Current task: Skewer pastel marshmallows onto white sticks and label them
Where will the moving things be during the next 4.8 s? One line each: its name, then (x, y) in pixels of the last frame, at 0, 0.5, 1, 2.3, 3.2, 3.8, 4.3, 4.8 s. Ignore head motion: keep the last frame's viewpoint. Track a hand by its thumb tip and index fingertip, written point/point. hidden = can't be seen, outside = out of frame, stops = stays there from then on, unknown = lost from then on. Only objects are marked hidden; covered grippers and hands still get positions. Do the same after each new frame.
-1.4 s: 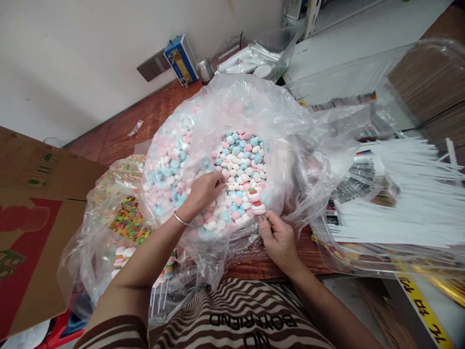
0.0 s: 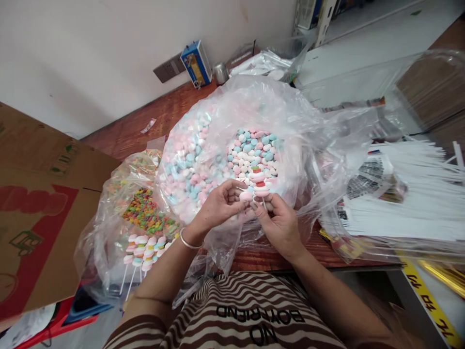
marshmallow skewer with red and green gummies: (259, 183) (221, 224) (218, 231) (223, 230) (211, 229) (194, 233) (169, 254) (134, 256)
pale pink marshmallow: (246, 196) (211, 209) (211, 210) (219, 209) (213, 209) (201, 213) hidden hidden
left hand: (251, 203)/(246, 193) (217, 213)/(217, 205) (215, 217)/(215, 204) (222, 216)/(221, 205) (209, 208)/(215, 203) (186, 211)/(199, 202) (165, 231)/(177, 227) (137, 245)/(136, 239)
right hand: (255, 206)/(255, 202) (237, 235)/(239, 245) (236, 240)/(245, 255) (236, 241)/(244, 255) (227, 241)/(229, 249) (222, 249)/(227, 243) (194, 264)/(199, 261) (205, 268)/(206, 263)

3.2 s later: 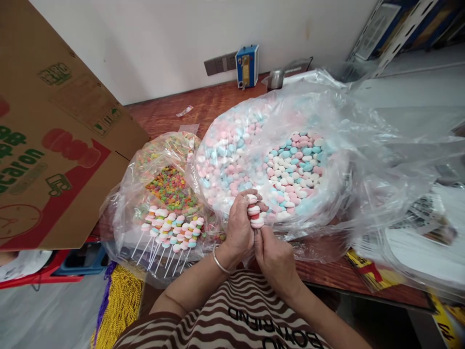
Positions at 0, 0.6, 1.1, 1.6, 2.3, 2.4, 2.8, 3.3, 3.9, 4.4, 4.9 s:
marshmallow skewer with red and green gummies: (255, 214) (244, 211) (211, 225) (157, 222) (150, 221) stops
pale pink marshmallow: (251, 199) (239, 199) hidden hidden hidden hidden hidden hidden hidden hidden hidden
stack of printed clear wrappers: (410, 211) (410, 211) (410, 211) (410, 211) (410, 211) (410, 211) (410, 211) (366, 216) (366, 216) (383, 218) (371, 165)
left hand: (252, 195)/(255, 194) (231, 192)/(240, 188) (201, 206)/(208, 207) (157, 215)/(156, 209) (245, 254)/(253, 249) (263, 267)/(274, 264) (282, 263)/(290, 261) (293, 269)/(299, 268) (297, 275)/(305, 279) (280, 245)/(291, 238) (302, 255)/(305, 237)
right hand: (259, 233)/(257, 241) (253, 239)/(254, 235) (219, 245)/(220, 245) (231, 252)/(230, 249) (316, 267)/(307, 266) (331, 270)/(321, 272) outside (374, 207)/(369, 197) (374, 205)/(363, 191) (404, 208)/(397, 206) outside

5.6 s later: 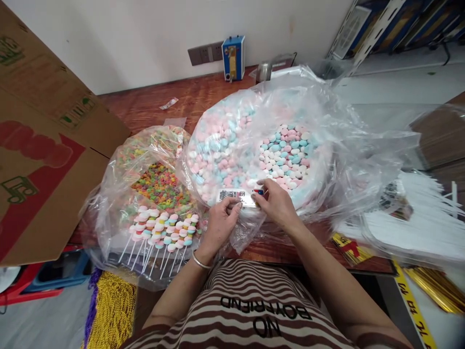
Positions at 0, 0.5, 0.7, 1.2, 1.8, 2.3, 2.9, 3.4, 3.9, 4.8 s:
printed clear wrapper: hidden hidden (243, 203) (220, 224) (212, 236) (199, 237) (116, 279) (113, 279) (160, 243) (174, 233)
marshmallow skewer with yellow gummies: (159, 227) (159, 227) (159, 227) (159, 227) (159, 227) (159, 227) (159, 227) (161, 229) (190, 244) (208, 244)
left hand: (240, 204)/(241, 203) (257, 207)/(261, 195) (247, 199)/(247, 193) (237, 219)/(229, 221) (214, 230)/(211, 234) (190, 222)/(197, 239) (92, 276)/(110, 287) (90, 279)/(106, 289) (145, 234)/(152, 252) (169, 222)/(174, 241)
right hand: (256, 195)/(256, 184) (262, 191)/(254, 188) (257, 199)/(253, 196) (244, 218)/(255, 230) (229, 235)/(240, 244) (210, 259)/(210, 246) (185, 269)/(186, 272) (159, 255)/(161, 257) (221, 259)/(212, 256) (241, 257)/(232, 253)

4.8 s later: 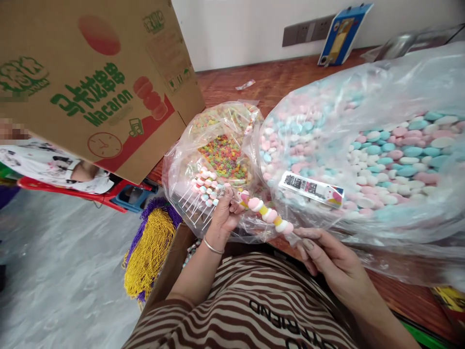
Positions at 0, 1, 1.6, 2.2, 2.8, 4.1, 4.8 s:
printed clear wrapper: (231, 194) (247, 196) (255, 192) (262, 191) (266, 185) (277, 192) (284, 184)
marshmallow skewer with yellow gummies: (267, 214) (275, 214) (271, 209) (269, 201) (271, 194) (277, 195) (283, 185)
left hand: (230, 183)/(228, 201) (254, 183)/(254, 187) (264, 180)/(265, 183) (270, 180)/(270, 179) (274, 180)/(280, 185) (295, 180)/(292, 182) (307, 206)/(308, 202)
right hand: (306, 240)/(292, 234) (307, 240)/(303, 239) (294, 238)/(289, 245) (291, 229)/(282, 225) (294, 227)/(285, 230) (290, 219)/(288, 223) (302, 215)/(296, 217)

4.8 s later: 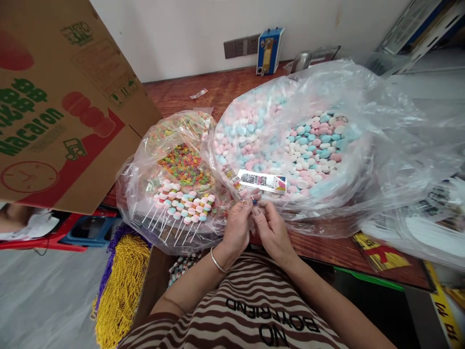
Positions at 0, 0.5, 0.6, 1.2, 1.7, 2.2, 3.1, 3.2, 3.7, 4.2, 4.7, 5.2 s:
printed clear wrapper: (236, 183) (235, 197) (234, 204) (276, 200) (307, 184) (298, 184) (311, 214) (309, 228) (320, 233) (320, 219) (312, 210) (316, 214)
marshmallow skewer with yellow gummies: (236, 184) (236, 198) (235, 205) (276, 202) (307, 185) (298, 185) (311, 214) (309, 228) (320, 233) (320, 219) (311, 211) (315, 215)
gold twist tie: hidden hidden hidden hidden hidden hidden (367, 256) (376, 262) (332, 244) (295, 228) (294, 224) (295, 223)
left hand: (255, 199)/(258, 195) (255, 219)/(257, 214) (255, 230)/(249, 223) (289, 226)/(284, 227) (316, 207)/(307, 206) (305, 204)/(298, 201) (294, 222)/(294, 229) (284, 226)/(291, 233) (301, 244)/(307, 238) (298, 229)/(297, 227) (304, 225)/(297, 224) (290, 226)/(297, 222)
right hand: (254, 208)/(252, 210) (253, 215)/(250, 224) (251, 226)/(246, 231) (291, 234)/(281, 243) (330, 224)/(343, 215) (341, 243)/(337, 232) (363, 252)/(356, 254) (373, 258)/(362, 258) (310, 241)/(305, 250) (301, 239)/(296, 246) (300, 231)/(292, 228) (300, 227)/(294, 232)

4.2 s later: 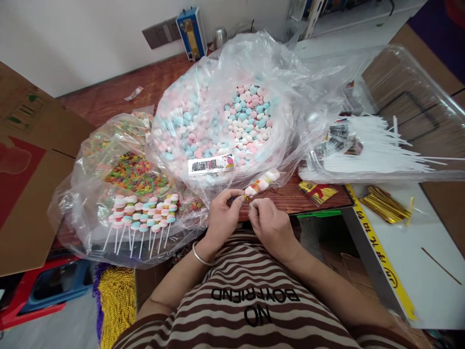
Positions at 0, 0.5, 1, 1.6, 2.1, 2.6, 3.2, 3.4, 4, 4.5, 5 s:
printed clear wrapper: (262, 182) (253, 176) (258, 179) (257, 181) (193, 236) (108, 301) hidden hidden hidden hidden hidden
marshmallow skewer with yellow gummies: (262, 182) (252, 178) (258, 180) (258, 182) (193, 236) (109, 302) hidden hidden hidden hidden hidden
gold twist tie: (246, 198) (243, 195) (245, 193) (264, 196) (193, 257) (119, 321) hidden hidden hidden hidden hidden
left hand: (247, 197)/(247, 196) (248, 192)/(246, 193) (242, 197)/(247, 191) (259, 243)/(271, 243) (202, 232)/(185, 167) (109, 275)/(107, 256) (193, 257)/(200, 245) (219, 221)/(223, 213) (225, 182)/(230, 183) (225, 174)/(229, 182) (218, 169)/(224, 179)
right hand: (252, 205)/(251, 212) (247, 198)/(243, 198) (248, 195)/(247, 201) (261, 198)/(258, 202) (202, 236)/(205, 243) (127, 304)/(133, 313) (205, 187)/(205, 185) (229, 168)/(227, 164) (228, 168)/(224, 167) (230, 168)/(229, 174) (239, 162)/(240, 153)

